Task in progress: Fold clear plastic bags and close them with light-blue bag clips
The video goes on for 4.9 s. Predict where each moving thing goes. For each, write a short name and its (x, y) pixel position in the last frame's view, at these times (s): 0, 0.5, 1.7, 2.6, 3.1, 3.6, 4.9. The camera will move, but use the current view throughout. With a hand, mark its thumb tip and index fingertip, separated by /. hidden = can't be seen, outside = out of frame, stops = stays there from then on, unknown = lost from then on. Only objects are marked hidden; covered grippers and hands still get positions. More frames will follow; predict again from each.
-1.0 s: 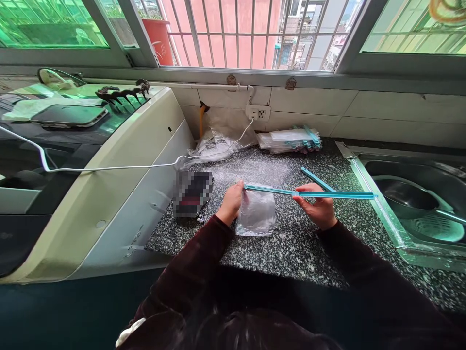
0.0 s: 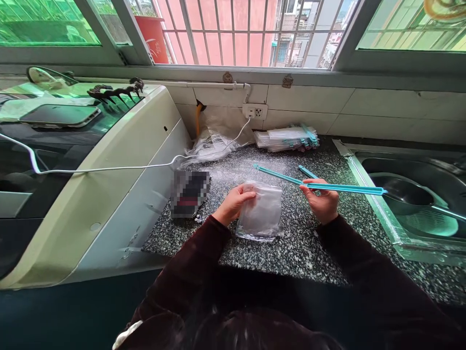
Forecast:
light-blue bag clip: (319, 185) (307, 195) (298, 196) (291, 194) (288, 195) (280, 196) (270, 195)
left hand: (259, 193)/(257, 190) (260, 195)/(258, 191) (258, 189)/(255, 190) (252, 186)/(248, 188) (256, 188)/(253, 192) (262, 191)/(255, 195) (259, 188)/(255, 196)
right hand: (300, 185)/(302, 184) (289, 196)/(290, 194) (284, 198)/(285, 196) (288, 197)/(290, 191) (293, 196)/(294, 193) (291, 197)/(292, 196) (280, 204)/(280, 203)

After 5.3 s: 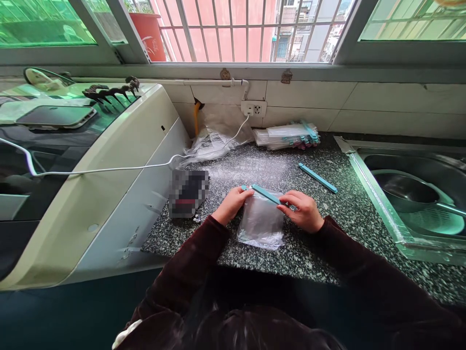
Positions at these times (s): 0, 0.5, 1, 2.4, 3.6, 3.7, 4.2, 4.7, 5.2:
folded clear plastic bag: (261, 221) (261, 222) (262, 222) (267, 226) (268, 214) (270, 209) (269, 211) (266, 215) (263, 209)
light-blue bag clip: (268, 195) (267, 195) (265, 196) (272, 201) (277, 194) (279, 191) (278, 193) (270, 194) (267, 189)
left hand: (257, 192)/(251, 196) (257, 195)/(253, 196) (255, 196)/(252, 196) (262, 198)/(260, 196) (266, 201)/(257, 206) (265, 201)/(258, 209) (264, 202)/(259, 203) (259, 191)/(254, 195) (254, 186)/(250, 191)
right hand: (278, 205)/(278, 203) (277, 205)/(278, 204) (278, 203)/(278, 202) (277, 207)/(278, 208) (283, 199)/(284, 203) (285, 197)/(286, 200) (285, 198)/(286, 200) (278, 204)/(279, 198) (280, 199)/(282, 196)

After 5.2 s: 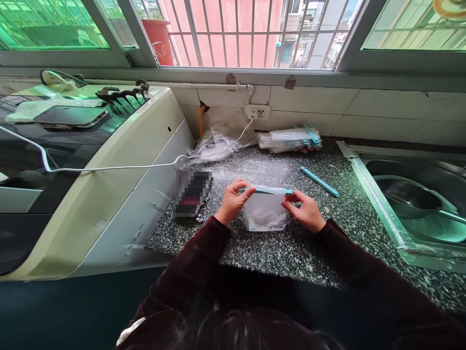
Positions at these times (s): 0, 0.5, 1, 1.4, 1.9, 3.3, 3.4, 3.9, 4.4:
folded clear plastic bag: (265, 210) (269, 210) (288, 160) (291, 137) (289, 134) (284, 134) stops
light-blue bag clip: (269, 191) (272, 190) (295, 146) (302, 130) (304, 132) stops
clear plastic bag: hidden hidden hidden hidden hidden (220, 145) (220, 145) (210, 113) (211, 96)
left hand: (257, 188)/(253, 192) (263, 187)/(259, 191) (283, 161)/(277, 164) (286, 140)/(273, 131) (288, 142)/(279, 133) unknown
right hand: (282, 201)/(284, 198) (289, 195)/(288, 189) (307, 157)/(308, 154) (310, 139)/(312, 141) (307, 137)/(310, 138) (235, 145)/(231, 144) (233, 145)/(227, 143) (226, 135)/(220, 126) (242, 143)/(233, 130)

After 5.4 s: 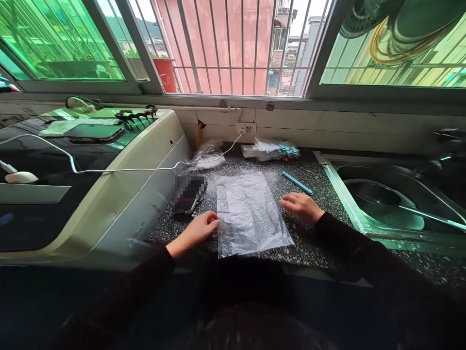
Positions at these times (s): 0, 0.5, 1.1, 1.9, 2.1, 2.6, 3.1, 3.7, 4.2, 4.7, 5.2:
clear plastic bag: (250, 214) (260, 210) (262, 213) (262, 246) (259, 250) (261, 222) (259, 213) (260, 214) (260, 215) (261, 217) (255, 229)
left hand: (221, 221)/(220, 222) (224, 212)/(242, 205) (236, 213)/(243, 212) (220, 253)/(237, 240) (230, 254)/(240, 240) (234, 229)/(236, 232) (237, 216)/(232, 202) (251, 236)/(256, 228) (254, 239)/(259, 232) (248, 230)/(251, 231) (239, 242)/(241, 242)
right hand: (285, 204)/(279, 204) (280, 199)/(272, 199) (286, 203)/(281, 204) (301, 264)/(289, 242) (295, 264)/(288, 246) (297, 239)/(294, 244) (295, 233)/(301, 242) (287, 239)/(288, 239) (280, 220)/(279, 217) (292, 239)/(288, 222) (287, 240)/(281, 239)

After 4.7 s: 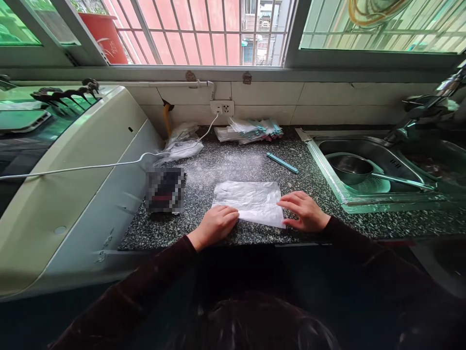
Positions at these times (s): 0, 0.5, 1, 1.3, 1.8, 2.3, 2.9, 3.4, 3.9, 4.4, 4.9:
clear plastic bag: (248, 202) (244, 216) (244, 212) (241, 205) (242, 206) (243, 206) (243, 206) (239, 205) (235, 206) (238, 213) (246, 217)
left hand: (237, 218)/(239, 218) (228, 233)/(230, 232) (216, 227)/(218, 220) (214, 215)/(214, 220) (221, 211)/(218, 196) (251, 227)/(256, 212) (250, 220)/(250, 212) (245, 213)/(244, 212) (210, 222)/(215, 220) (221, 241)/(224, 241) (251, 252)/(253, 246)
right hand: (281, 219)/(275, 203) (276, 221)/(270, 221) (277, 212)/(275, 214) (274, 203)/(279, 211) (274, 206)/(278, 211) (270, 210)/(275, 213) (273, 213)/(277, 218) (263, 211)/(266, 213) (272, 205)/(272, 208) (268, 196)/(269, 202) (256, 192)/(262, 200)

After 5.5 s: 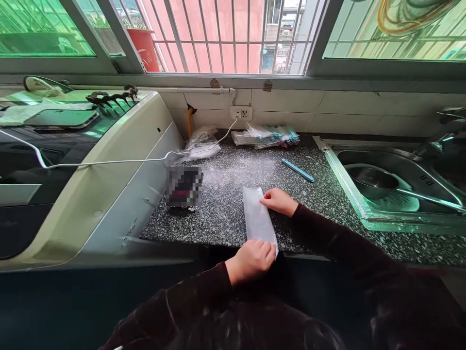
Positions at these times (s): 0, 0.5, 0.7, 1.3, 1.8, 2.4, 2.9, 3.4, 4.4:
clear plastic bag: (259, 222) (259, 214) (261, 214) (252, 222) (255, 202) (269, 198) (244, 190) (249, 201) (247, 217)
left hand: (271, 253)/(273, 248) (250, 181)/(249, 180) (258, 179)/(254, 186) (257, 180)/(252, 188) (262, 186)/(258, 198) (267, 208)/(265, 210) (243, 170)/(243, 176) (250, 177)/(249, 181) (253, 178)/(255, 184)
right hand: (261, 201)/(268, 205) (262, 188)/(268, 192) (264, 183)/(268, 186) (257, 181)/(263, 188) (257, 168)/(263, 173) (271, 161)/(276, 166) (251, 189)/(259, 193) (256, 178)/(261, 185) (264, 176)/(268, 183)

